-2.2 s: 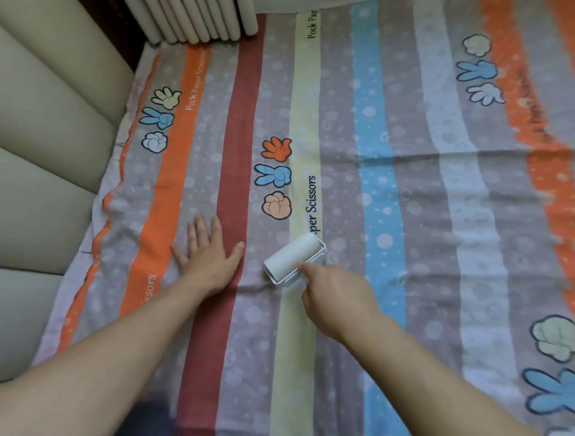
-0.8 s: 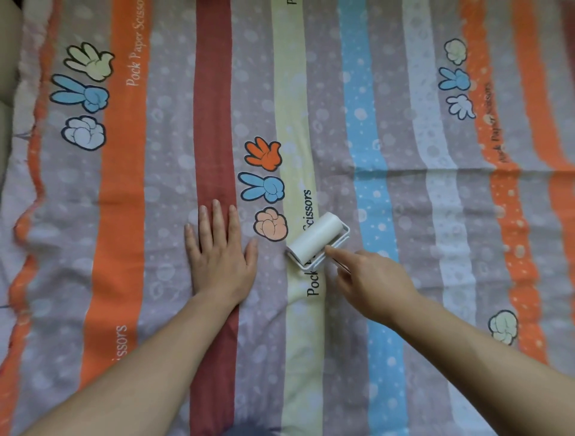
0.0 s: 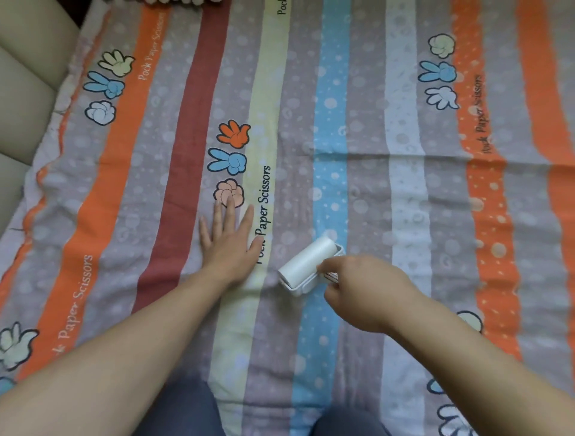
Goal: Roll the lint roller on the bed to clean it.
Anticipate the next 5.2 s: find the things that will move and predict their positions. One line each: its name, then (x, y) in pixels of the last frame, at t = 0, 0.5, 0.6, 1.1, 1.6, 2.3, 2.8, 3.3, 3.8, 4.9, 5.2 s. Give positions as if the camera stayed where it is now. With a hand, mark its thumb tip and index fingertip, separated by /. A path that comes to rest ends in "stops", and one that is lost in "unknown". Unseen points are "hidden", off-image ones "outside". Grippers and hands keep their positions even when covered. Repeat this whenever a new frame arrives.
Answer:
white lint roller: (310, 265) (298, 161) (302, 168) (338, 224) (375, 278) (347, 166) (409, 247) (464, 273) (390, 155) (532, 279) outside
left hand: (260, 234)/(249, 202) (272, 216)/(260, 185) (270, 217)/(259, 185) (276, 215)/(260, 186) (298, 232)/(285, 200) (329, 232)/(296, 189) (336, 227)/(304, 195) (363, 238)/(350, 202) (369, 218)/(345, 185) (420, 247)/(400, 215) (422, 252)/(404, 216)
right hand: (330, 279)/(317, 267) (314, 186)/(304, 170) (315, 191)/(307, 176) (353, 246)/(342, 224) (400, 301)/(380, 274) (361, 185)/(350, 171) (428, 274)/(414, 261) (500, 295)/(465, 280) (404, 179)/(393, 158) (562, 305)/(528, 284) outside

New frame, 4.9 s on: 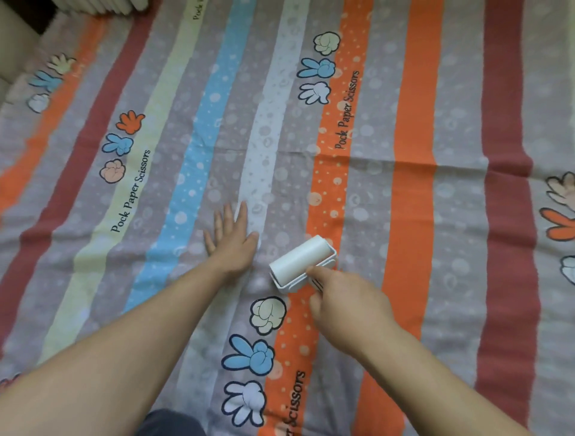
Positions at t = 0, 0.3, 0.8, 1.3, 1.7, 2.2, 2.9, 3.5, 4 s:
white lint roller: (303, 263) (323, 225) (289, 156) (303, 193) (332, 247) (378, 280) (373, 205) (439, 288) (452, 199)
left hand: (254, 232)/(243, 201) (250, 235)/(243, 201) (270, 215)/(251, 182) (264, 215)/(254, 181) (270, 216)/(260, 188) (306, 228)/(296, 196) (320, 227)/(309, 192) (354, 248)/(335, 211) (378, 241)/(355, 200)
right hand: (317, 290)/(306, 269) (355, 244)/(327, 229) (296, 182)/(292, 159) (312, 219)/(307, 195) (344, 273)/(336, 245) (417, 314)/(387, 284) (386, 232)/(378, 217) (463, 322)/(442, 295) (477, 230)/(454, 201)

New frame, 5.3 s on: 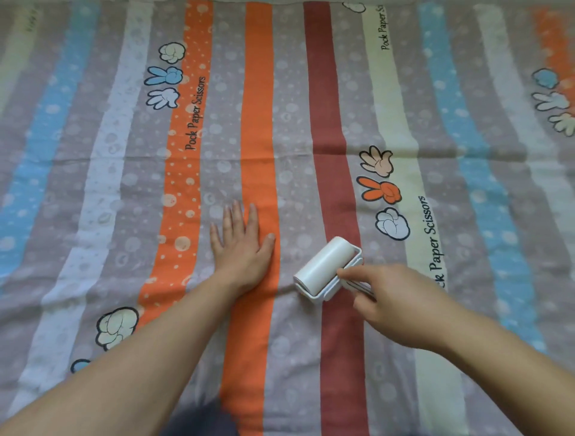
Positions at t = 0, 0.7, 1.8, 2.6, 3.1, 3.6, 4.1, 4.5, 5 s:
white lint roller: (327, 268) (308, 172) (437, 236) (428, 219) (481, 250) (431, 152) (440, 184) (505, 243) outside
left hand: (269, 231)/(249, 201) (286, 241)/(262, 194) (347, 233)/(332, 190) (363, 219)/(332, 190) (386, 233)/(348, 192) (408, 246)/(346, 186) (410, 246)/(348, 184) (424, 237)/(391, 201) (452, 250)/(429, 216)
right hand: (356, 289)/(331, 262) (324, 194)/(311, 177) (478, 265)/(453, 243) (454, 243)/(432, 230) (521, 268)/(488, 255) (455, 169)/(434, 156) (464, 202)/(442, 186) (535, 265)/(509, 254) outside

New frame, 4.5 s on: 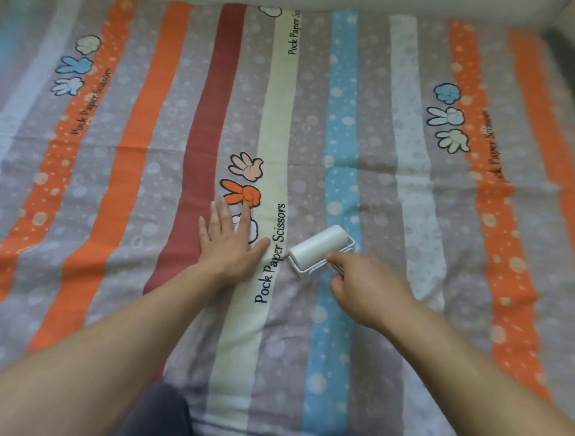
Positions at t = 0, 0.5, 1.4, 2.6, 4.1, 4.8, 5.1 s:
white lint roller: (321, 250) (369, 277) (351, 211) (412, 198) (552, 296) (496, 237) (539, 274)
left hand: (267, 237)/(244, 200) (291, 253)/(279, 218) (307, 223)/(289, 185) (384, 267)/(344, 193) (418, 248)/(396, 215) (435, 260)/(405, 219) (449, 256)/(425, 218)
right hand: (337, 273)/(328, 261) (403, 296)/(374, 280) (367, 231)/(356, 210) (433, 220)/(416, 197) outside/(561, 298) (522, 263)/(496, 238) (568, 301)/(539, 271)

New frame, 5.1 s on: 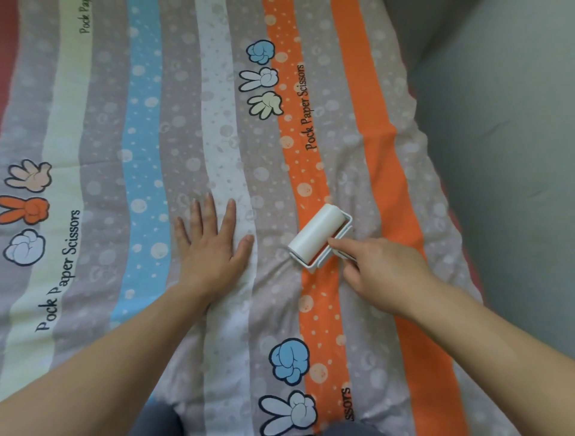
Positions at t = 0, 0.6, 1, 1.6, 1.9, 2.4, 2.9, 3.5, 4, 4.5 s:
white lint roller: (320, 236) (372, 252) (322, 159) (402, 242) (437, 261) (389, 148) (448, 224) (434, 138) (441, 198) (489, 246)
left hand: (248, 233)/(227, 197) (294, 244)/(285, 204) (287, 233)/(281, 203) (328, 237)/(308, 186) (365, 245)/(331, 182) (374, 246)/(330, 180) (382, 247)/(332, 180) (394, 245)/(329, 180) (393, 240)/(326, 178) (365, 270)/(341, 205)
right hand: (342, 258)/(324, 231) (414, 272)/(382, 252) (338, 181)/(327, 164) (429, 266)/(405, 238) (481, 289)/(447, 265) (408, 169)/(391, 152) (479, 249)/(456, 224) (455, 161)/(441, 144) (467, 225)/(450, 204) (537, 273)/(506, 250)

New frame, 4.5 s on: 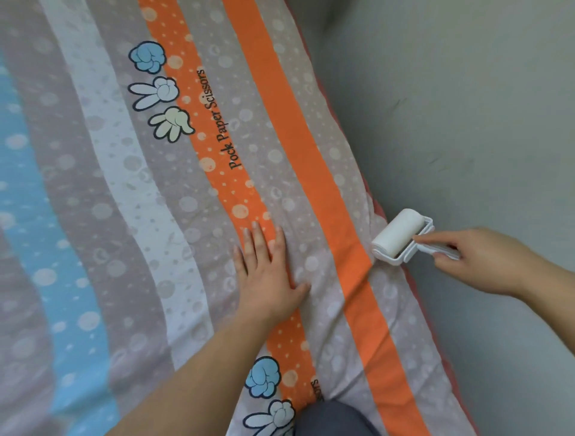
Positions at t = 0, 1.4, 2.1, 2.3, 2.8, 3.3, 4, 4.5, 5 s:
white lint roller: (402, 236) (434, 328) (313, 287) (346, 314) (409, 362) (421, 369) (325, 342) (403, 403) (276, 362)
left hand: (309, 279)/(276, 223) (353, 341)/(290, 294) (323, 370)/(258, 323) (324, 369)/(259, 322) (331, 381)/(282, 343) (302, 386)/(249, 348) (297, 388)/(235, 345) (299, 410)/(247, 364) (248, 411)/(194, 379)
right hand: (436, 255)/(414, 238) (466, 347)/(441, 334) (337, 307)/(318, 286) (372, 333)/(351, 313) (441, 383)/(413, 360) (459, 396)/(424, 365) (353, 365)/(332, 339) (437, 424)/(406, 396) (312, 381)/(286, 358)

